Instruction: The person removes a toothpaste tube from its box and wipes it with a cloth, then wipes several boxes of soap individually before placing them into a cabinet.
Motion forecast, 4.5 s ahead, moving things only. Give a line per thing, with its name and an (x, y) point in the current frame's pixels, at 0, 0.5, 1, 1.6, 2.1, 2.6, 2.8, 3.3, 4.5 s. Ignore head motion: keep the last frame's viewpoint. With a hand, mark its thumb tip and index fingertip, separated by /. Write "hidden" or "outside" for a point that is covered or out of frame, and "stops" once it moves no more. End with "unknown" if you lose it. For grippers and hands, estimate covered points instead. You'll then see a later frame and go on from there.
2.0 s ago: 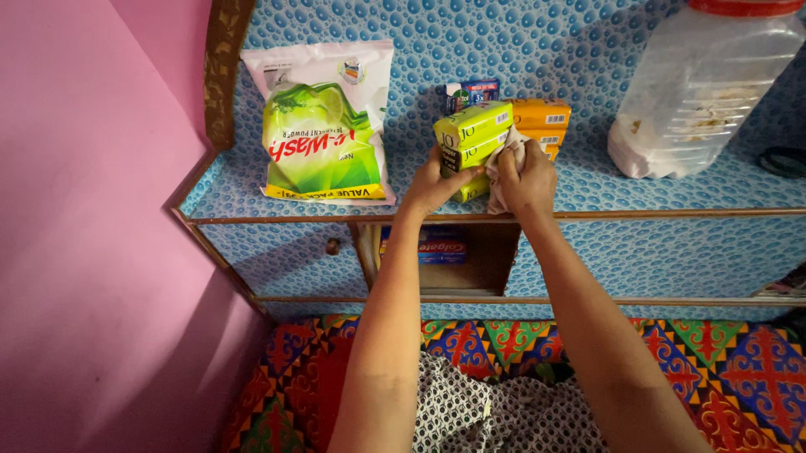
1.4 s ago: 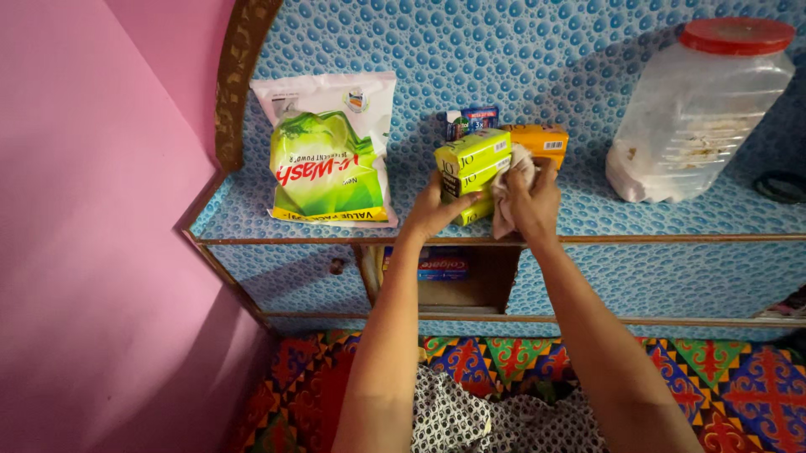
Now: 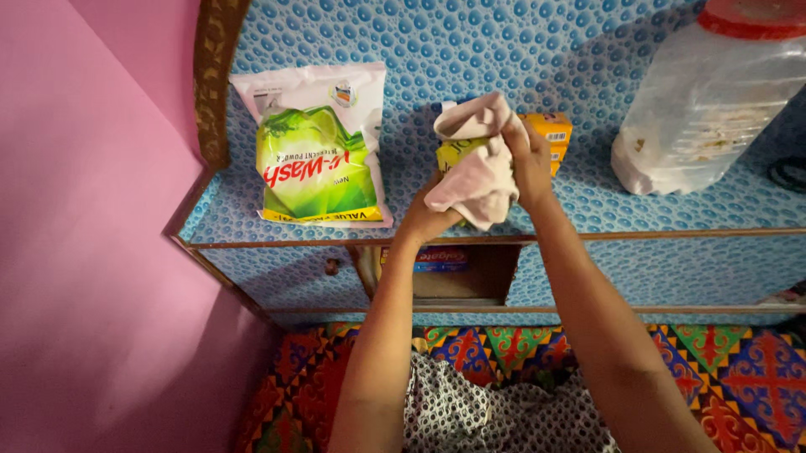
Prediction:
lime-green Jo soap multipack: (461, 159) (478, 173) (476, 171) (464, 168) (472, 173) (474, 170) (475, 175) (484, 191) (476, 179)
pale pink cloth: (479, 166) (542, 199) (543, 195) (496, 184) (497, 209) (490, 218) (532, 195) (538, 179) (548, 185)
left hand: (472, 211)/(457, 168) (475, 208)/(455, 170) (478, 206)/(457, 170) (459, 188)/(450, 164) (458, 185)/(448, 166) (458, 187)/(448, 163) (462, 189)/(454, 166) (497, 242)/(463, 206) (496, 207)/(450, 180)
right hand: (510, 127)/(496, 125) (558, 162)/(590, 144) (535, 228)/(555, 188) (487, 203)/(511, 149) (483, 214)/(511, 181) (474, 233)/(489, 199) (515, 191)/(533, 174) (506, 209)/(503, 179) (555, 193)/(586, 140)

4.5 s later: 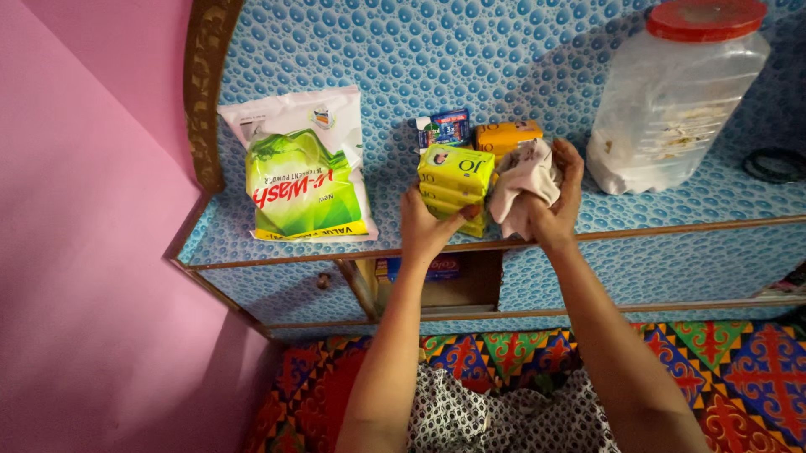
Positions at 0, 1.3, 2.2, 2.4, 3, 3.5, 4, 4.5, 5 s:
lime-green Jo soap multipack: (456, 185) (463, 177) (464, 175) (466, 172) (472, 173) (452, 173) (460, 183) (469, 194) (458, 188)
pale pink cloth: (524, 186) (486, 216) (487, 211) (481, 212) (495, 201) (472, 172) (449, 175) (459, 154) (487, 169)
left hand: (477, 210)/(432, 187) (460, 216)/(426, 176) (463, 217)/(429, 180) (460, 217)/(431, 180) (464, 220)/(434, 186) (467, 214)/(436, 192) (476, 224)/(450, 198) (476, 224)/(434, 183) (474, 225)/(442, 195)
right hand: (531, 194)/(556, 142) (488, 210)/(501, 171) (487, 208)/(504, 170) (471, 216)/(505, 177) (492, 197)/(514, 163) (460, 192)/(462, 161) (409, 187)/(416, 171) (458, 138)/(465, 131) (500, 159)/(500, 142)

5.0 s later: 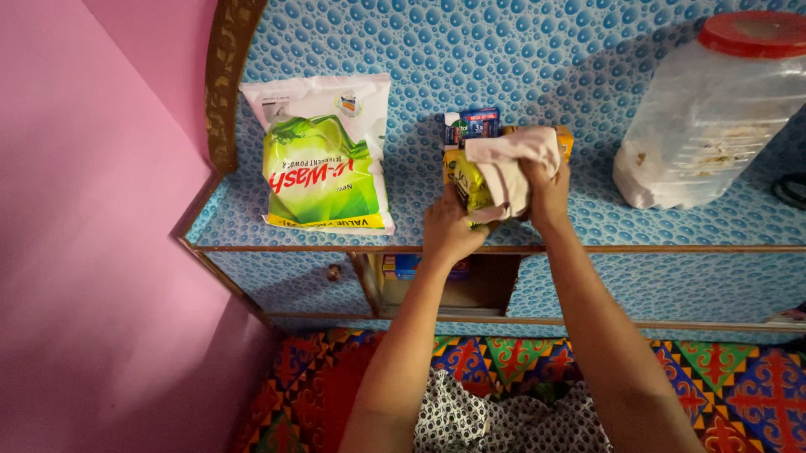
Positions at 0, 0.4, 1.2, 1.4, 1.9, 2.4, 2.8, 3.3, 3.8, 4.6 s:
lime-green Jo soap multipack: (479, 185) (493, 171) (501, 194) (490, 194) (491, 182) (493, 180) (496, 179) stops
pale pink cloth: (511, 167) (507, 209) (533, 214) (528, 222) (546, 201) (525, 200) (531, 211) (536, 201) (532, 196) (551, 195)
left hand: (491, 224)/(461, 190) (487, 219)/(459, 186) (496, 237)/(476, 214) (500, 241)/(454, 173) (518, 232)/(464, 169) (496, 221)/(459, 183) (495, 225)/(472, 185) (504, 229)/(467, 189) stops
right hand: (526, 159)/(526, 141) (515, 205)/(533, 166) (516, 210)/(519, 183) (513, 216)/(513, 201) (542, 209)/(567, 175) (511, 204)/(544, 163) (518, 227)/(539, 187) (532, 207)/(540, 164) (516, 193)/(538, 163) (536, 214)/(532, 193)

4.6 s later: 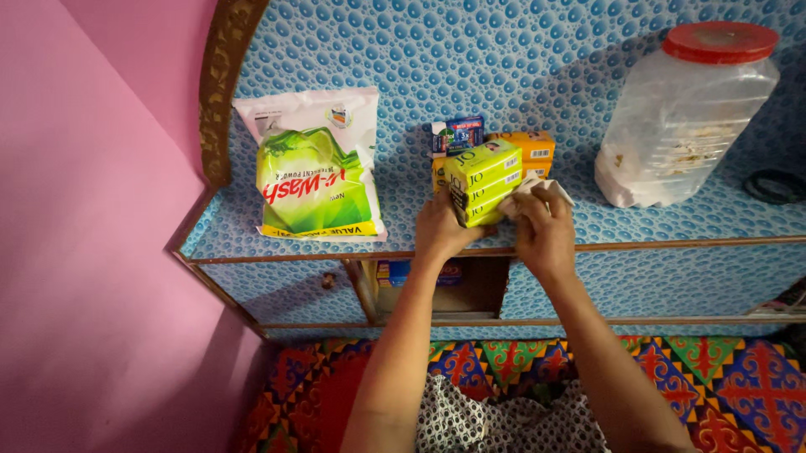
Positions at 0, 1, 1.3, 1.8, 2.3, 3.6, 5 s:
lime-green Jo soap multipack: (484, 181) (494, 189) (491, 190) (490, 189) (489, 186) (471, 208) (491, 188)
pale pink cloth: (535, 198) (542, 189) (535, 175) (532, 204) (520, 198) (476, 182) (561, 186)
right hand: (522, 217)/(516, 196) (550, 175)/(552, 157) (544, 173)/(543, 151) (536, 182)/(527, 186) (509, 214)/(525, 186) (455, 166)/(454, 149) (556, 187)/(597, 157)

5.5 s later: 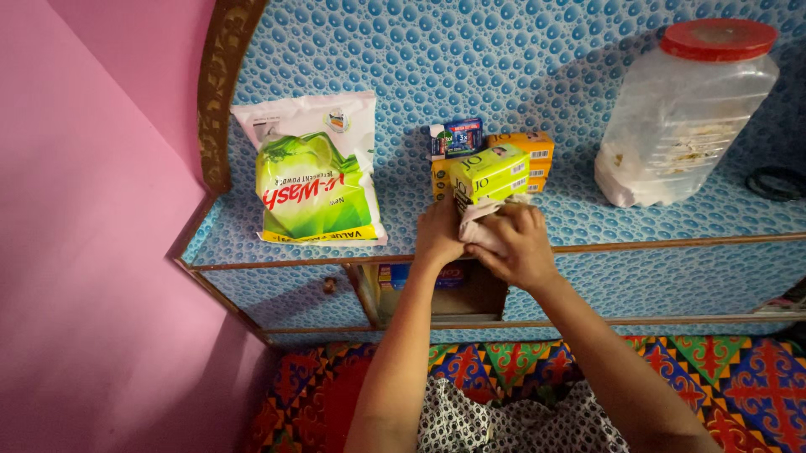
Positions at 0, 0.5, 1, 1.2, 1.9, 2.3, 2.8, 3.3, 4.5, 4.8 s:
lime-green Jo soap multipack: (491, 180) (491, 191) (483, 196) (485, 195) (495, 196) (488, 193) (492, 191) (495, 199) (401, 315) (412, 273)
pale pink cloth: (485, 221) (524, 205) (530, 217) (532, 222) (529, 226) (523, 195) (527, 219) (536, 212) (528, 203) (527, 204)
left hand: (478, 229)/(453, 186) (491, 239)/(473, 208) (492, 239)/(453, 180) (493, 243)/(447, 175) (498, 242)/(485, 214) (498, 238)/(480, 211) (502, 229)/(467, 199) (494, 220)/(463, 189) (415, 333)/(384, 322) (419, 276)/(389, 259)
right hand: (475, 248)/(486, 213) (520, 204)/(525, 181) (524, 203)/(515, 182) (528, 211)/(521, 184) (514, 239)/(544, 205) (502, 205)/(536, 172) (511, 223)/(525, 202) (528, 201)/(523, 187) (520, 197)/(523, 185) (520, 198)/(521, 186)

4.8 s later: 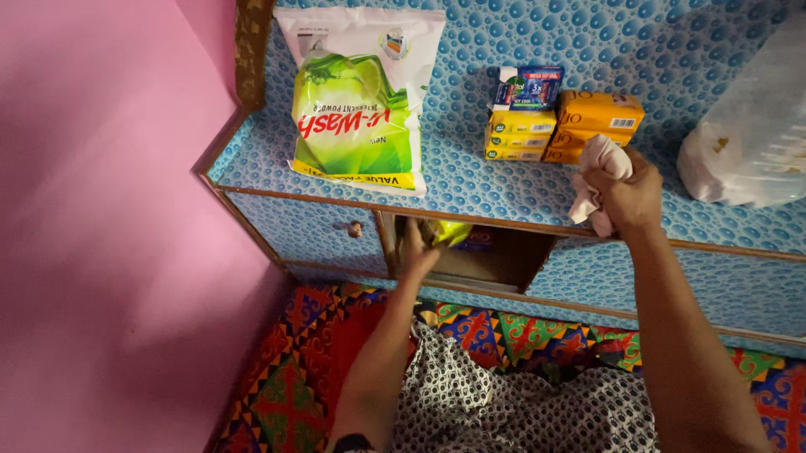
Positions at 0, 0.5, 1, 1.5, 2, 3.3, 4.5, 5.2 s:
lime-green Jo soap multipack: (447, 233) (441, 226) (429, 226) (410, 225) (421, 229) stops
pale pink cloth: (598, 179) (599, 178) (599, 178) (598, 181) (601, 176) (645, 170) (661, 162) (632, 166)
orange Jo soap multipack: (594, 125) (594, 125) (594, 125) (594, 125) (594, 125) (592, 126) (573, 177) (574, 186)
left hand: (450, 236)/(421, 213) (437, 216)/(423, 202) (449, 221)/(411, 214) (432, 203)/(410, 225) (460, 227)/(419, 230) (588, 135)/(595, 84) (571, 224)/(561, 139) (577, 217)/(559, 144)
right hand: (591, 171)/(595, 157) (591, 170)/(596, 157) (593, 171)/(598, 158) (592, 171)/(598, 158) (594, 170)/(599, 156) (644, 162)/(655, 147) (651, 162)/(672, 136) (624, 171)/(621, 155)

